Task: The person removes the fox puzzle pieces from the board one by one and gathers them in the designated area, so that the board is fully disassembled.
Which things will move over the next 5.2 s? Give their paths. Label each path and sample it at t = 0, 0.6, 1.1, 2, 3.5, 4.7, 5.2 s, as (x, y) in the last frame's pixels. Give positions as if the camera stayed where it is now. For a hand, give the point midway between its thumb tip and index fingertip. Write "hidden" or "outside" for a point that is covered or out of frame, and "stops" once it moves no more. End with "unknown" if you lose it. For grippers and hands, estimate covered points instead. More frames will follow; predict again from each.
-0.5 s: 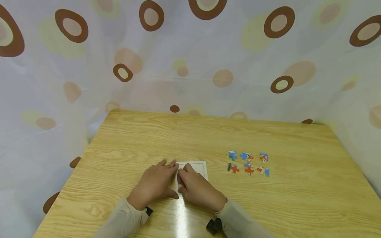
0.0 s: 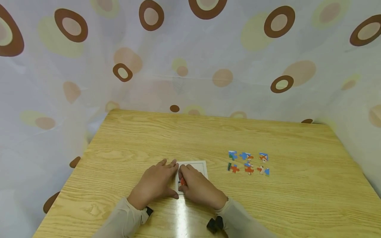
orange and green corner puzzle piece: (182, 184) (209, 185) (235, 180) stops
puzzle piece with fox legs: hidden (192, 186) (192, 186) (192, 186) (189, 186) (196, 182) (247, 177)
right hand: (185, 181) (210, 181) (233, 176) (228, 174) (195, 184) (199, 182) (243, 175)

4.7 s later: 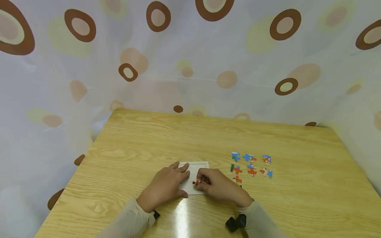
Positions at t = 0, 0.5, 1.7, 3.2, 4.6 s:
puzzle piece with fox legs: (199, 182) (250, 178) (252, 182) stops
mostly green corner puzzle piece: (205, 185) (205, 185) (205, 185) (201, 186) (274, 185)
right hand: (202, 183) (246, 177) (251, 182) (205, 181) (272, 181)

